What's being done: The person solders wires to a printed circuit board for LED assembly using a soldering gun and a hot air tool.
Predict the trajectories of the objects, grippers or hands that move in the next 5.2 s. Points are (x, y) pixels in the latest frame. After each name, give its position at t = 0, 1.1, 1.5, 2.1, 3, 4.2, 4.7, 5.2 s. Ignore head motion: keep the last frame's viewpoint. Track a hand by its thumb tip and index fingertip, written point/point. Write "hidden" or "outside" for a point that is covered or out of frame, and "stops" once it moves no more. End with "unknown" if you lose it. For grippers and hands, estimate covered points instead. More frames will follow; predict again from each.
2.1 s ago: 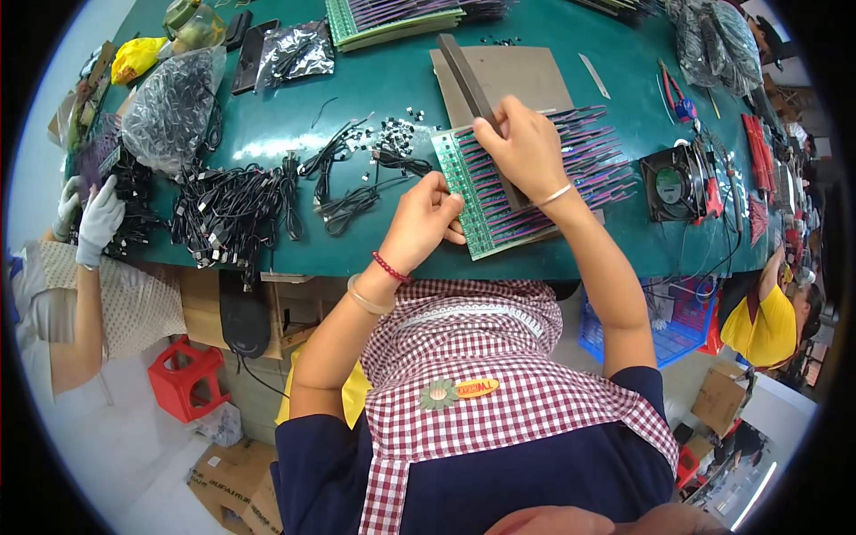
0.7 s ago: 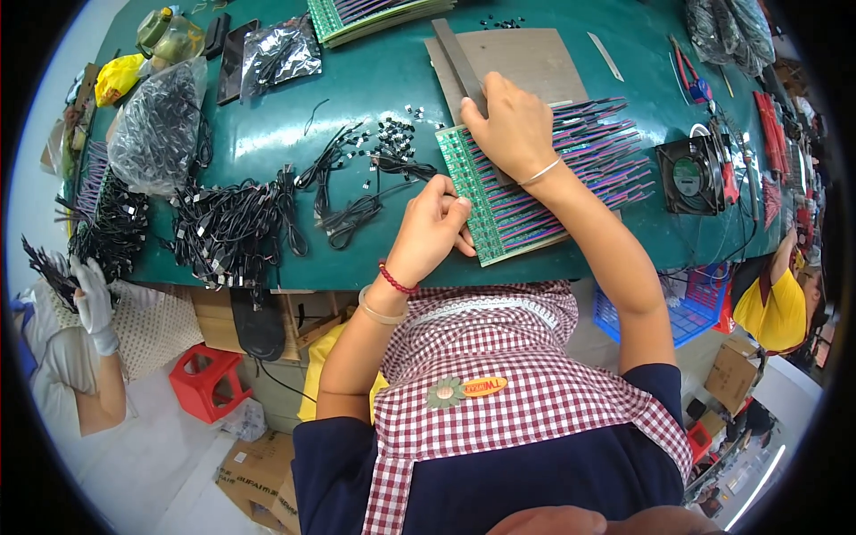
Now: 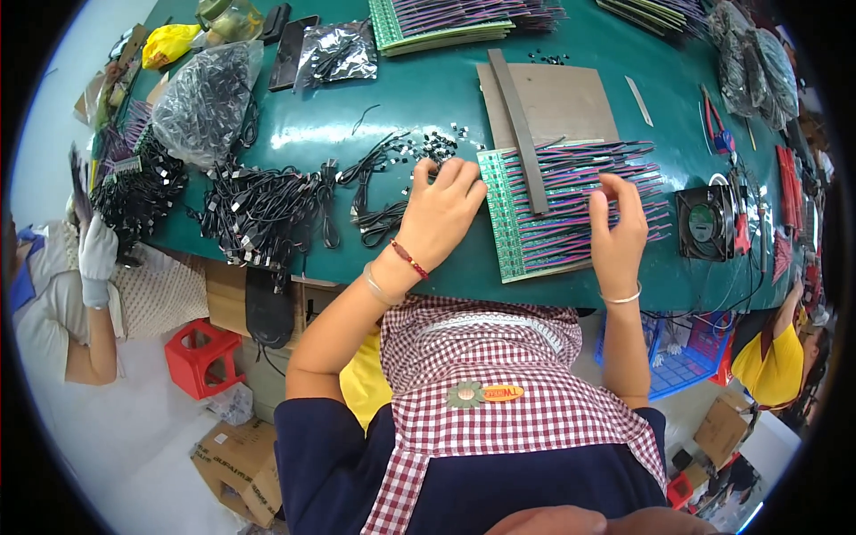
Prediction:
loose bunch of black USB cables: (379, 211) (366, 186) (423, 269) (418, 245) (390, 248) stops
small bundle of black USB cables: hidden hidden hidden hidden (345, 202) (327, 170) (301, 157) (342, 141)
left hand: (466, 197)/(473, 191) (367, 202)/(365, 168) (411, 266)/(419, 237) (389, 249)/(392, 229) (286, 229)/(258, 205) (255, 198)/(242, 187) (260, 195)/(249, 193) (289, 178)/(274, 164)
right hand: (597, 193)/(603, 181) (617, 214)/(617, 201) (445, 278)/(424, 241) (467, 273)/(467, 277) (331, 175)/(341, 169) (330, 193)/(342, 155) (295, 168)/(314, 135) (320, 123)/(336, 106)

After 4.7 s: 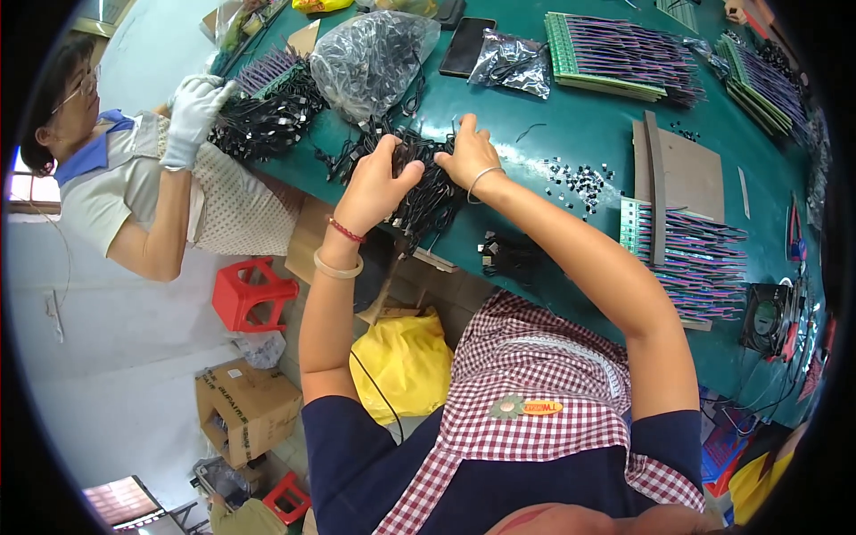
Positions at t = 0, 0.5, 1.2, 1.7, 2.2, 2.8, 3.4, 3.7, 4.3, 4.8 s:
loose bunch of black USB cables: (511, 254) (511, 254) (511, 254) (542, 256) (542, 248) (532, 253) (505, 245) (518, 248) (532, 245) (535, 248)
small bundle of black USB cables: (452, 144) (499, 143) (468, 132) (490, 181) (484, 177) (522, 131) (525, 187) (534, 195) hidden hidden
left hand: (416, 162)/(402, 157) (439, 159)/(426, 141) (407, 137)/(418, 139) (529, 283)/(538, 257) (536, 280)/(551, 227) (523, 279)/(531, 238) (467, 185)/(474, 181) (501, 277)/(512, 242) (534, 276)/(534, 216) (538, 272)/(535, 224)
right hand: (445, 152)/(469, 129) (486, 120)/(501, 111) (456, 96)/(464, 91) (488, 213)/(490, 176) (493, 156)/(480, 142) (518, 113)/(502, 114) (527, 173)/(514, 176) (534, 180)/(521, 181) (528, 160)/(505, 155) (454, 126)/(465, 112)

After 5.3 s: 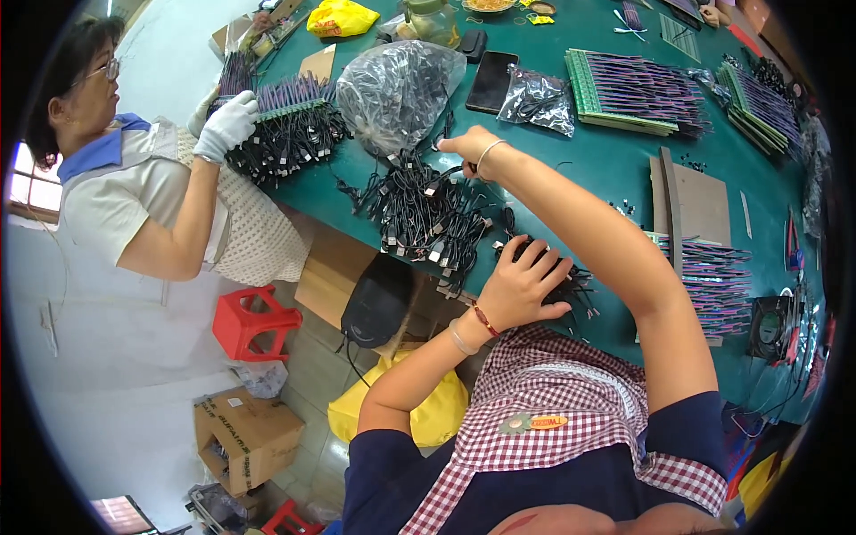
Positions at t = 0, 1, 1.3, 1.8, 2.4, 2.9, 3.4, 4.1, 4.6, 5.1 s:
loose bunch of black USB cables: (564, 284) (570, 281) (570, 279) (567, 281) (571, 279) (569, 271) (550, 266) (552, 267) (529, 251) (529, 251)
coiled black USB cable: (444, 130) (447, 142) (444, 137) (464, 142) (492, 204) hidden hidden hidden hidden hidden
left hand: (569, 304)/(566, 262) (573, 304)/(573, 262) (573, 302)/(572, 261) (572, 302)/(571, 262) (576, 303)/(575, 260) (569, 301)/(567, 227) (558, 285)/(563, 231) (547, 296)/(550, 235) (614, 257)/(624, 203) (599, 241)/(574, 190)
right hand: (437, 140)/(456, 152) (443, 123)/(460, 119) (451, 124)/(444, 112) (476, 133)/(459, 124) (492, 194)/(475, 184) (536, 234)/(526, 188) (557, 269)/(565, 234) (736, 363)/(735, 351) (762, 395)/(766, 384) (777, 374)/(777, 378)

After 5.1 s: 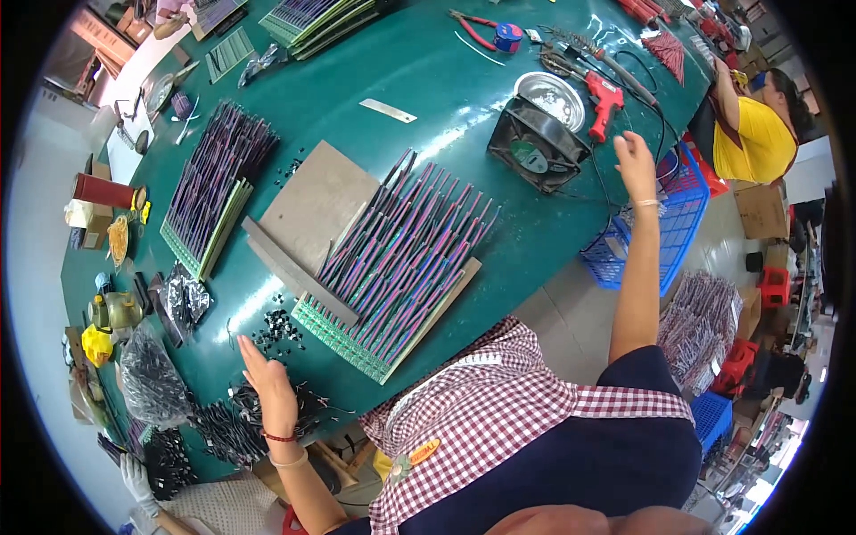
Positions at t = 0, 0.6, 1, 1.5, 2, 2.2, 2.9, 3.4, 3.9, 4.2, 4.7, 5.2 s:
red soldering gun: (603, 96) (630, 125) (695, 171) (531, 205) (342, 356) (350, 323) (347, 325) (340, 320) (377, 289) (407, 252) (390, 285) (354, 320)
left hand: (279, 359)/(243, 339) (295, 295)/(285, 278) (289, 292)/(287, 290) (308, 370)/(317, 363) (348, 384)/(341, 376) (353, 376)/(343, 372) (344, 378)/(340, 373) (345, 376)/(346, 376) (328, 355)/(330, 357) (326, 350)/(327, 352) (312, 334)/(316, 336) (305, 319)/(307, 326)
right hand: (618, 137)/(625, 134) (644, 146)/(639, 153) (675, 189)/(670, 184) (588, 275)/(556, 177) (367, 373)/(360, 304) (366, 350)/(351, 299) (363, 344)/(355, 317) (361, 349)/(350, 302) (389, 319)/(377, 267) (423, 286)/(407, 273) (429, 285)/(410, 258) (412, 331)/(404, 312)

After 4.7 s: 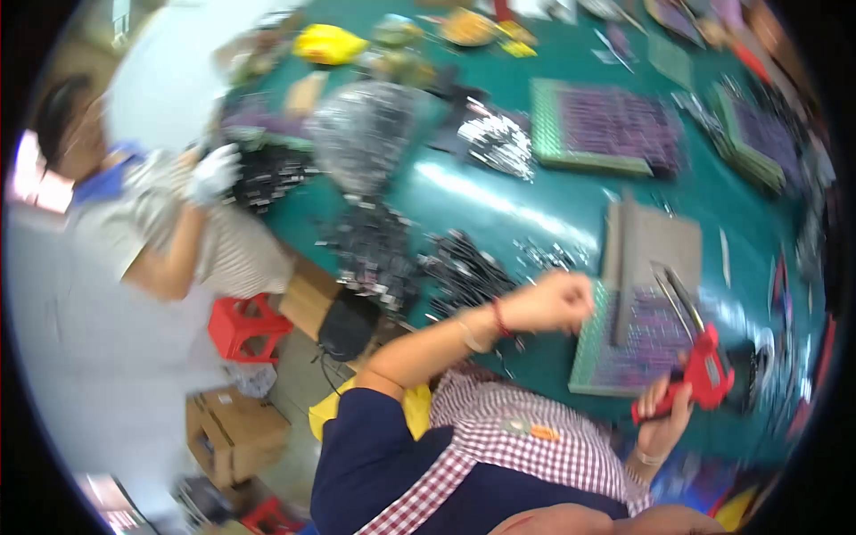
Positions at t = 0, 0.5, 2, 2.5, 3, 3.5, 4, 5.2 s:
red soldering gun: (705, 370) (665, 375) (648, 371) (649, 371) (648, 372) (652, 375) (647, 379) (686, 366)
left hand: (587, 310)/(585, 313) (576, 288)/(569, 293) stops
right hand: (689, 386)/(684, 356) (646, 393)/(639, 373) (623, 388)/(622, 378) (624, 385)/(617, 394) (621, 387)/(616, 395) (621, 391)/(624, 375) (615, 397)/(613, 399) (665, 384)/(654, 366)

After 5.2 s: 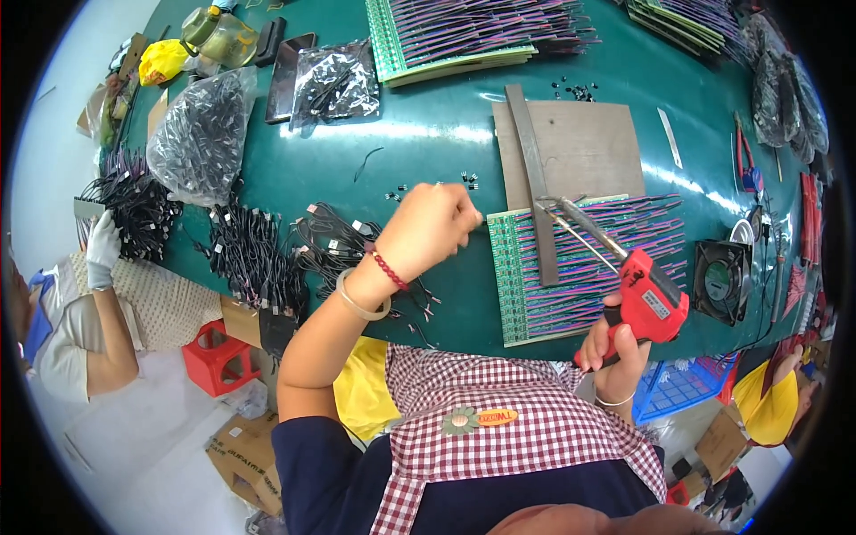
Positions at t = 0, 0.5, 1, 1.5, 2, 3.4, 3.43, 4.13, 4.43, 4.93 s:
red soldering gun: (650, 294) (677, 302) (634, 303) (622, 310) (652, 309) (605, 311) (605, 310) (606, 310) (605, 315) (619, 319)
left hand: (471, 212)/(460, 219) (457, 166)/(449, 165) (565, 347)/(555, 338) (547, 347)/(546, 337) (488, 280)/(484, 283) (485, 235)/(476, 243) stops
right hand: (625, 325)/(608, 297) (652, 332)/(636, 300) (566, 341)/(592, 292) (559, 343)/(582, 300) (603, 336)/(608, 292) (570, 340)/(572, 329) (570, 340)/(572, 331) (571, 339)/(573, 318) (568, 343)/(573, 333) (580, 345)/(583, 313)

